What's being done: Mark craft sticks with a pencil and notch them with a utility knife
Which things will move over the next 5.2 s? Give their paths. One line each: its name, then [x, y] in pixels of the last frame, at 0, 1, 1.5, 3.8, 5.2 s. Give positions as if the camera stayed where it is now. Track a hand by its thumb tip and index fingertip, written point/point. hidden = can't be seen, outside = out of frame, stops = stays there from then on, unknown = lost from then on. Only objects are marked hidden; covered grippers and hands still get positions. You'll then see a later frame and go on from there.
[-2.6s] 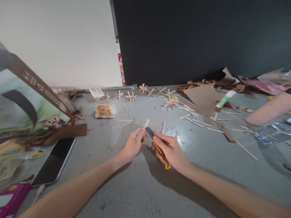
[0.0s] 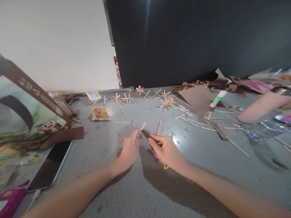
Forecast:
yellow and black utility knife: [154, 143] [155, 147] [160, 135] [163, 125] [162, 133]
wooden craft stick: [142, 128] [141, 127] [148, 132] [142, 124] [147, 124]
left hand: [141, 133]/[140, 142] [141, 128]/[141, 138] [147, 136]/[145, 145] [146, 124]/[147, 127] [151, 130]/[150, 125]
right hand: [147, 140]/[144, 141] [148, 137]/[149, 142] [148, 135]/[152, 138] [158, 124]/[156, 126] [158, 131]/[152, 132]

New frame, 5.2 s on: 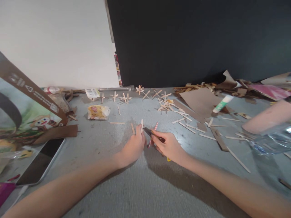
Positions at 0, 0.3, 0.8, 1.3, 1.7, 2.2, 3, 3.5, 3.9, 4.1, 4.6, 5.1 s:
yellow and black utility knife: [155, 139] [154, 139] [154, 142] [155, 144] [156, 145] [156, 147] [159, 140] [163, 134] [163, 134] [162, 134] [160, 135] [156, 134]
wooden craft stick: [142, 127] [143, 126] [144, 125] [144, 125] [145, 126] [145, 126] [143, 125] [151, 130] [152, 130] [152, 131] [146, 127] [144, 121]
left hand: [144, 134]/[144, 128] [144, 133]/[146, 128] [144, 130]/[146, 131] [144, 127]/[144, 136] [146, 127]/[143, 138] [146, 127]/[144, 138] [145, 126]/[144, 136] [151, 140]/[151, 142] [152, 138]/[153, 141] [151, 138]/[152, 142] [151, 136]/[147, 138] [144, 128]/[146, 132]
right hand: [151, 136]/[145, 136] [151, 136]/[146, 132] [151, 136]/[148, 141] [150, 135]/[150, 141] [151, 136]/[150, 140] [151, 136]/[154, 142] [154, 131]/[153, 135] [153, 134]/[154, 135] [154, 131]/[155, 136] [153, 132]/[154, 136] [149, 135]/[151, 139] [152, 132]/[155, 138]

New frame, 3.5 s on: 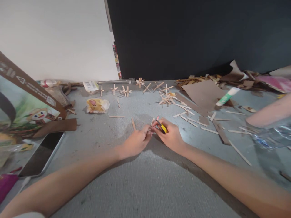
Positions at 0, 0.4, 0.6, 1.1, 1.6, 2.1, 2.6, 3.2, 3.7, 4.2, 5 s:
yellow and black utility knife: [163, 128] [163, 128] [162, 128] [160, 128] [156, 127] [156, 128] [157, 132] [156, 138] stops
wooden craft stick: [151, 124] [152, 124] [152, 124] [146, 120] [144, 115] [145, 116] [145, 118] stops
left hand: [151, 133]/[151, 135] [151, 132]/[152, 135] [151, 132]/[151, 135] [151, 130]/[147, 132] [144, 121]/[146, 126] [143, 123]/[146, 125] [142, 126]/[146, 126] [143, 120]/[142, 130] [144, 119]/[141, 130] [143, 119]/[140, 129] [143, 118]/[139, 128]
right hand: [152, 127]/[154, 129] [154, 125]/[155, 129] [153, 126]/[154, 129] [149, 128]/[151, 133] [152, 125]/[155, 131] [151, 127]/[155, 136] [149, 129]/[153, 137] [148, 128]/[153, 138] [147, 129]/[152, 137] [147, 129]/[151, 136] [148, 128]/[149, 132]

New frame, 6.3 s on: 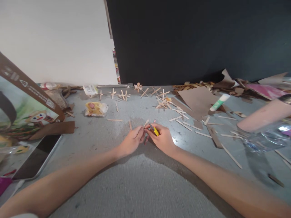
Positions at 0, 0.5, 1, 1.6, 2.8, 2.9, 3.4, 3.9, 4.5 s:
left hand: [146, 128]/[142, 136] [147, 130]/[144, 138] [147, 133]/[145, 141] [147, 133]/[146, 140] [147, 133]/[146, 139] [148, 133]/[146, 139] [148, 134]/[147, 139] [148, 134]/[146, 139] [146, 133]/[145, 138]
right hand: [145, 129]/[146, 131] [145, 128]/[145, 130] [148, 126]/[149, 128] [147, 126]/[148, 128] [147, 127]/[148, 128] [148, 127]/[148, 128] [149, 128]/[149, 128] [146, 124]/[155, 133] [145, 125]/[149, 128]

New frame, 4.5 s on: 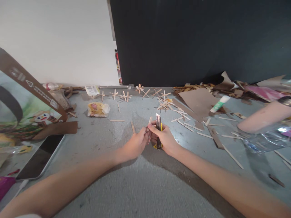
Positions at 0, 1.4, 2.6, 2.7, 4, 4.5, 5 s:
yellow and black utility knife: [160, 128] [160, 131] [157, 132] [157, 132] [160, 135] stops
wooden craft stick: [150, 124] [150, 124] [150, 124] [150, 124] [152, 129] stops
right hand: [148, 125]/[151, 128] [150, 128]/[152, 130] [151, 130]/[151, 132] [151, 130]/[151, 133] [153, 133]/[153, 135] [153, 132]/[154, 136] [151, 133]/[152, 135]

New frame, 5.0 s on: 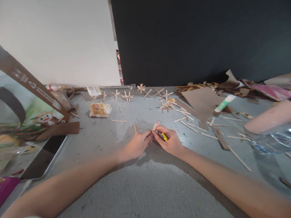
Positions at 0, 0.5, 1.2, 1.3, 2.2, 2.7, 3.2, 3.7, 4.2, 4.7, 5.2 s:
yellow and black utility knife: [163, 136] [163, 137] [163, 137] [163, 137] [162, 130] [156, 132] [156, 132] [156, 132] [158, 136] [157, 141] [157, 136]
wooden craft stick: [154, 129] [154, 129] [155, 129] [155, 129] [144, 124] [143, 123] [144, 124] [144, 123] [146, 124] [145, 123] [143, 123]
left hand: [152, 134]/[151, 142] [152, 136]/[151, 143] [152, 136]/[151, 143] [152, 136]/[151, 143] [148, 129]/[149, 133] [147, 131]/[148, 133] [146, 131]/[145, 135] [145, 129]/[147, 134] [147, 128]/[148, 135] [146, 128]/[145, 135] [146, 127]/[144, 135]
right hand: [154, 134]/[155, 135] [154, 133]/[156, 136] [154, 134]/[156, 136] [154, 134]/[156, 136] [158, 133]/[155, 128] [156, 134]/[149, 128] [155, 134]/[149, 128] [156, 135]/[148, 129] [154, 135]/[147, 130] [151, 133]/[145, 133] [153, 134]/[148, 127]

